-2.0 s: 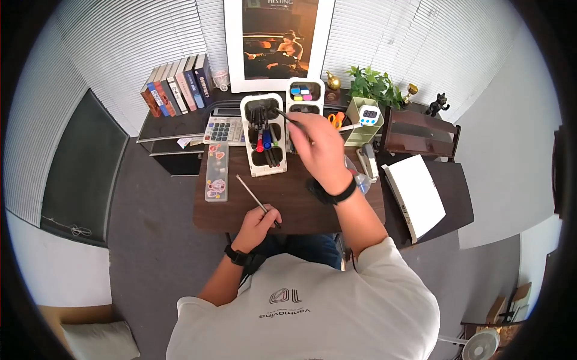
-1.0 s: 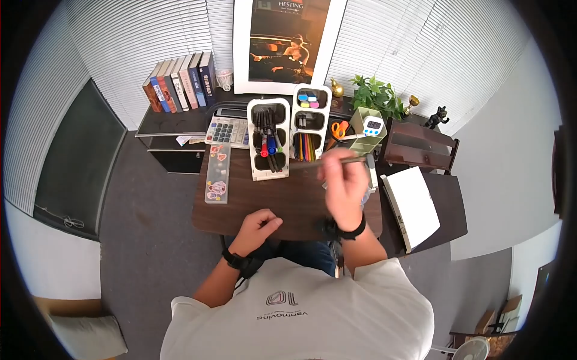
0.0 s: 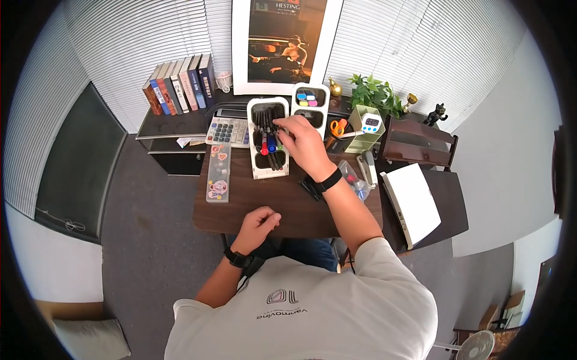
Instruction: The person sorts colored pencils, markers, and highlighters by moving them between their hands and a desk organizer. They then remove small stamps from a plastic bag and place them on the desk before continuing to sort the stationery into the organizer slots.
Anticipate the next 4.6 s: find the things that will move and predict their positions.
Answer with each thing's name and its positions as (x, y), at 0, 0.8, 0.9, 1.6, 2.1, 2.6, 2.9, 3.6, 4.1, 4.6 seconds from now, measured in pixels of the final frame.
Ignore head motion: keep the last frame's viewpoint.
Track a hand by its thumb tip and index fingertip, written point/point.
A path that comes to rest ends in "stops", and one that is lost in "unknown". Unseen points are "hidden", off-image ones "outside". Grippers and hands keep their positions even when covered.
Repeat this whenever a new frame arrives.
slim gray pen: (276, 129) (293, 176) (287, 183) (274, 123) hidden hidden hidden hidden hidden hidden
white three-slot organizer with pens and markers: (268, 139) (268, 139) (268, 139) (268, 139) (268, 139) (265, 127) stops
white three-slot organizer for pencils and highlighters: (310, 112) (310, 112) (310, 112) (310, 112) (310, 112) (310, 121) (312, 127) (307, 139) stops
bunch of colored pencils: (306, 147) (306, 147) (306, 147) (306, 147) (306, 147) (306, 147) (306, 147) (306, 175) (314, 208) (331, 208)
pink colored pencil: hidden hidden hidden hidden hidden hidden hidden hidden (322, 204) (335, 209)
left hand: (278, 217)/(276, 224) (286, 209)/(292, 214) (285, 206)/(290, 212) (271, 131)/(273, 115) (256, 173)/(245, 159) (256, 154)/(248, 149) (255, 157)/(248, 152) (313, 173)/(319, 176) (323, 230)/(315, 231) (333, 228)/(327, 206)
right hand: (281, 133)/(277, 122) (296, 190)/(295, 169) (294, 199)/(287, 180) (282, 128)/(280, 114) (322, 171)/(323, 161) (311, 162)/(315, 138) (314, 166)/(318, 146) (337, 211)/(339, 194) (331, 216)/(329, 208) (333, 209)/(327, 211)

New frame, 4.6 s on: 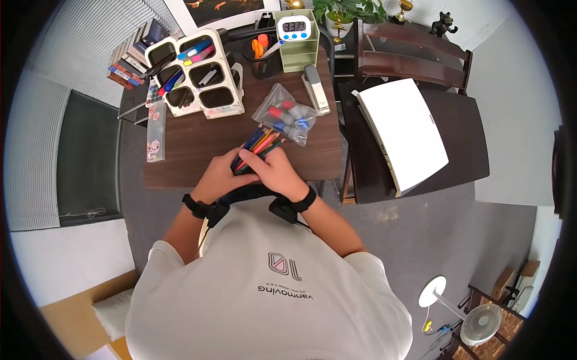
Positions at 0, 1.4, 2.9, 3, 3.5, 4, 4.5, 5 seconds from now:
bunch of colored pencils: (257, 149) (191, 135) (191, 138) (186, 134) stops
dark green colored pencil: hidden hidden (216, 125) (219, 125) (210, 124) (212, 112) stops
lime green colored pencil: hidden (186, 145) (190, 156) (185, 150) (183, 151) (186, 148) (186, 148) (184, 131)
pink colored pencil: (255, 151) (185, 128) (187, 138) (181, 133) (182, 133) (185, 132) stops
left hand: (256, 175)/(250, 148) (191, 140)/(201, 143) (194, 149)/(202, 150) (185, 142)/(196, 134) (184, 143)/(194, 144) (191, 145)/(199, 144) (191, 144)/(200, 143) (194, 146)/(204, 140)
right hand: (244, 154)/(244, 155) (203, 139)/(210, 115) (214, 164)/(215, 157) (225, 162)/(225, 152) (214, 137)/(209, 129) (205, 132)/(203, 118) (208, 141)/(207, 129) (206, 157)/(209, 149)

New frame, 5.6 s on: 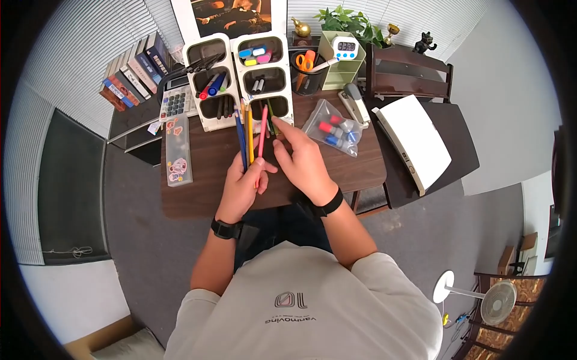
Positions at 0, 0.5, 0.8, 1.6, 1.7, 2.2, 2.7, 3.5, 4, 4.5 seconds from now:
bunch of colored pencils: (249, 137) (233, 148) (239, 149) (249, 149) (249, 148) (245, 152) (234, 156) stops
pink colored pencil: (262, 135) (247, 146) (258, 138) (271, 112) (268, 111) (268, 118) stops
orange colored pencil: hidden hidden hidden (255, 143) (255, 144) (250, 150) (245, 150) (293, 123) (270, 118) (270, 118)
yellow colored pencil: (251, 136) (236, 150) (244, 151) (252, 151) (252, 151) (248, 155) (240, 155) (250, 149) (252, 150) (287, 149)
dark gray colored pencil: hidden hidden hidden hidden hidden hidden (223, 156) (234, 150) stops
left hand: (259, 158)/(262, 143) (248, 160)/(254, 150) (254, 159)/(261, 151) (256, 159)/(263, 151) (256, 158)/(263, 151) (249, 162)/(259, 155) (243, 160)/(256, 154) (252, 153)/(265, 147) (252, 155)/(267, 147) (251, 154)/(266, 152)
right hand: (278, 144)/(277, 121) (263, 185)/(271, 177) (284, 174)/(285, 167) (277, 142)/(275, 120) (275, 142)/(274, 118) (281, 161)/(282, 148) (270, 185)/(272, 163) (313, 155)/(308, 145) (282, 153)/(283, 139) (313, 157)/(313, 150)

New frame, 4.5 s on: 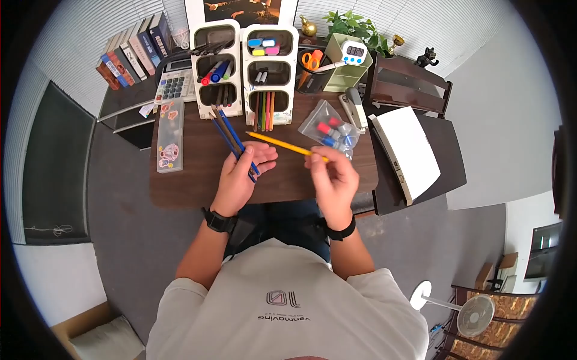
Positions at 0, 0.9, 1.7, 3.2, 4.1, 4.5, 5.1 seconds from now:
bunch of colored pencils: (234, 143) (233, 151) (225, 149) (268, 111) (269, 105) (270, 111) (270, 111)
yellow colored pencil: (286, 146) (274, 112) (274, 112) (274, 112) hidden hidden hidden
blue colored pencil: (238, 141) (236, 149) (278, 114) (277, 111) hidden hidden hidden
dark gray colored pencil: (230, 137) (228, 150) (225, 146) (281, 113) hidden hidden hidden
navy blue colored pencil: (230, 147) (226, 151) (226, 154) (241, 146) (253, 116) hidden hidden
yellow highlighter: (259, 52) (259, 52) (259, 52) (259, 52) (259, 52) (259, 52) (257, 106)
left hand: (248, 147)/(263, 146) (235, 146)/(260, 153) (235, 144)/(254, 157) (237, 142)/(252, 149) (250, 152)/(249, 124) (248, 149)/(245, 126) (249, 150)/(253, 131)
right hand: (313, 157)/(313, 149) (264, 184)/(266, 163) (280, 133)/(280, 117) (259, 187)/(252, 169) (263, 132)/(261, 119) (275, 69)/(271, 46) (278, 62)/(265, 53)

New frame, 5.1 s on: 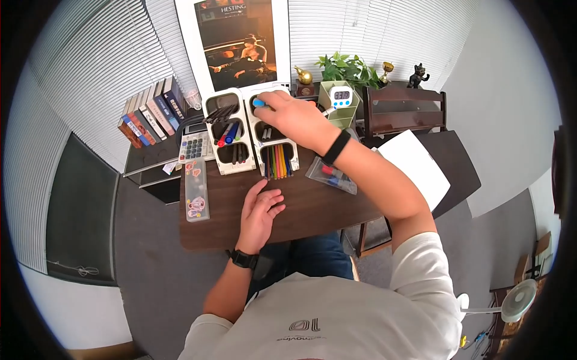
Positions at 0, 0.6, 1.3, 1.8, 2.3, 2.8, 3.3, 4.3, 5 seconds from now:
yellow highlighter: (265, 160) (273, 209) (280, 214) (301, 204) (284, 216) (291, 220) (293, 219) (300, 221) (300, 226)
blue highlighter: hidden (277, 199) (274, 207) (292, 198) (275, 206) (287, 206) (285, 205) (291, 205) (287, 210)
blue highlighter: (259, 103) (261, 151) (265, 205) (249, 205) (261, 207) (277, 205) (275, 204) (281, 209) (263, 217)
pink highlighter: hidden (267, 217) (265, 218) (245, 215) (255, 219) (268, 221) (255, 215) stops
left hand: (264, 196)/(266, 180) (277, 203)/(275, 191) (289, 219)/(273, 190) (251, 203)/(253, 187) (267, 216)/(266, 190) (274, 227)/(275, 188) (266, 212)/(262, 201) (250, 198)/(258, 196) (273, 214)/(264, 206)
right hand: (275, 122)/(264, 115) (296, 227)/(297, 214) (280, 226)/(279, 205) (288, 210)/(287, 199) (281, 221)/(280, 205) (279, 221)/(282, 207) (277, 219)/(285, 207) (278, 222)/(286, 207) (277, 227)/(283, 211)

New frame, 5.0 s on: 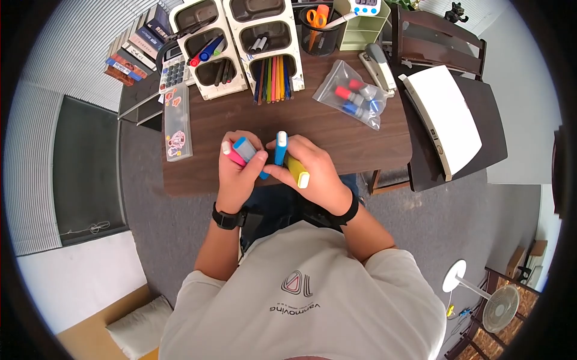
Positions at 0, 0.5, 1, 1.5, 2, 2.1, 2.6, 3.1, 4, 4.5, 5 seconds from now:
yellow highlighter: (298, 172) (295, 176) (277, 164) (273, 134) (271, 141) (272, 142) (269, 29) (235, 13) stops
blue highlighter: (280, 148) (272, 152) (246, 139) (243, 143) (243, 145) (243, 142) (250, 137) (246, 138) (278, 35) (255, 12) (256, 11)
blue highlighter: (250, 156) (240, 153) (228, 143) (227, 145) (227, 145) (228, 145) (234, 140) (229, 142) (233, 139) (235, 140) (231, 143)
pink highlighter: (234, 156) (230, 162) (228, 153) (218, 152) (215, 151) (215, 150) (224, 148) stops
left hand: (264, 152)/(251, 141) (262, 155)/(253, 144) (252, 144)/(254, 128) (243, 144)/(242, 131) (233, 140)/(240, 133) (230, 137)/(238, 129) (232, 130)/(241, 115) (226, 132)/(236, 117) (215, 130)/(231, 114) (224, 136)/(232, 114) (216, 133)/(233, 124)
right hand: (268, 171)/(277, 148) (267, 173)/(274, 149) (278, 165)/(275, 138) (279, 161)/(280, 136) (280, 158)/(281, 138) (281, 156)/(282, 138) (283, 50)/(275, 20) (239, 30)/(231, 5) (290, 55)/(295, 25) (256, 28)/(254, 7) (255, 170)/(244, 150)

